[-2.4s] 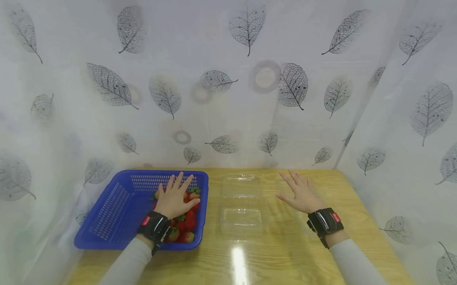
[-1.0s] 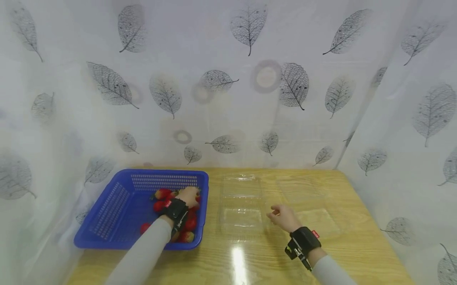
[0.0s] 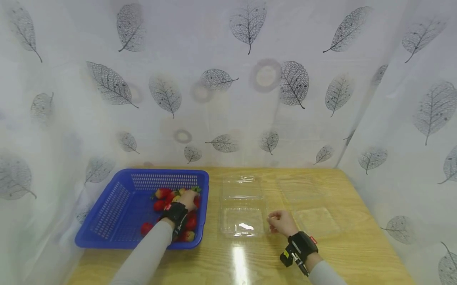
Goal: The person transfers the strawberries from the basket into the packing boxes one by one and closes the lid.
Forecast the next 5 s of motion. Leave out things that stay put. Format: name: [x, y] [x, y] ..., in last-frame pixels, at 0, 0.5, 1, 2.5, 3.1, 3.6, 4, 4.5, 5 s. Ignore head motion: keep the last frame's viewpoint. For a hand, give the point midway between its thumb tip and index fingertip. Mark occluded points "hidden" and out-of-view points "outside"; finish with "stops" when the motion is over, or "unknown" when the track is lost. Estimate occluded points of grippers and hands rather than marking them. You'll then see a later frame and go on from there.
small red strawberry: hidden [195, 182] [230, 176] [240, 214] [236, 212] stops
left hand: [197, 204] [198, 182] [233, 176] [240, 215] [244, 191] [202, 170] [182, 193] [181, 200] [182, 201]

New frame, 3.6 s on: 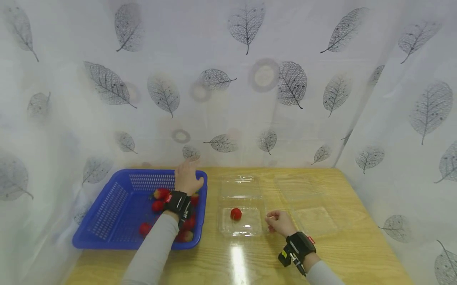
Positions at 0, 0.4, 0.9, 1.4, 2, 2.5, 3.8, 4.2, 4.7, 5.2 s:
red and yellow strawberry: hidden hidden hidden hidden [190, 178] [228, 168] [249, 218] [248, 218] [246, 215] [243, 216]
left hand: [200, 169] [181, 193] [179, 200] [180, 202] [192, 179] [230, 170] [251, 218] [249, 220] [249, 214] [234, 180]

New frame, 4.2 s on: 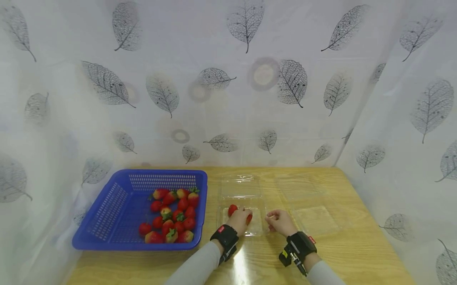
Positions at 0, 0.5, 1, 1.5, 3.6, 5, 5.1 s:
leafy red and yellow strawberry: [160, 194] [160, 194] [160, 194] [160, 194] hidden [251, 206] [251, 210]
left hand: [249, 220] [249, 214] [234, 180] [176, 165] unknown

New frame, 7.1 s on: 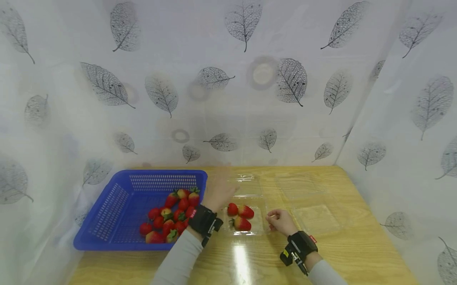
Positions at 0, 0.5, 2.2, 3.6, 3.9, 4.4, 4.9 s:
large leafy red strawberry: [171, 200] hidden [173, 187] [251, 209] [251, 216] stops
left hand: [234, 177] [184, 171] [173, 192] [252, 210] [251, 218] [248, 217] [251, 221]

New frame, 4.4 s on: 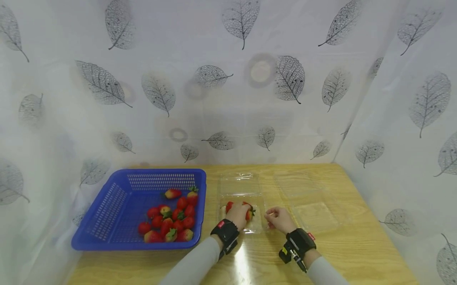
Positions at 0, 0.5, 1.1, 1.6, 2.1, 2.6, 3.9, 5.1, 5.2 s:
red and yellow strawberry: [173, 194] [173, 194] [173, 194] [173, 194] hidden hidden [170, 191] [201, 162] [208, 163]
left hand: [247, 216] [249, 219] [250, 218] [248, 192] [201, 152] [177, 176] [168, 193] [202, 162] [210, 162]

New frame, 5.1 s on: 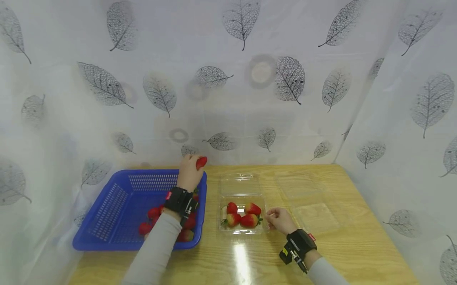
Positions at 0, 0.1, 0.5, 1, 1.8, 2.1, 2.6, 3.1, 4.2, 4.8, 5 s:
red and yellow strawberry: [201, 162] [208, 164] [236, 179] [255, 213] [249, 215] [250, 215] [250, 216] [243, 220] stops
left hand: [202, 162] [210, 163] [238, 179] [256, 215] [249, 215] [249, 217] [250, 218] [249, 203] [188, 189] [188, 204] [187, 207]

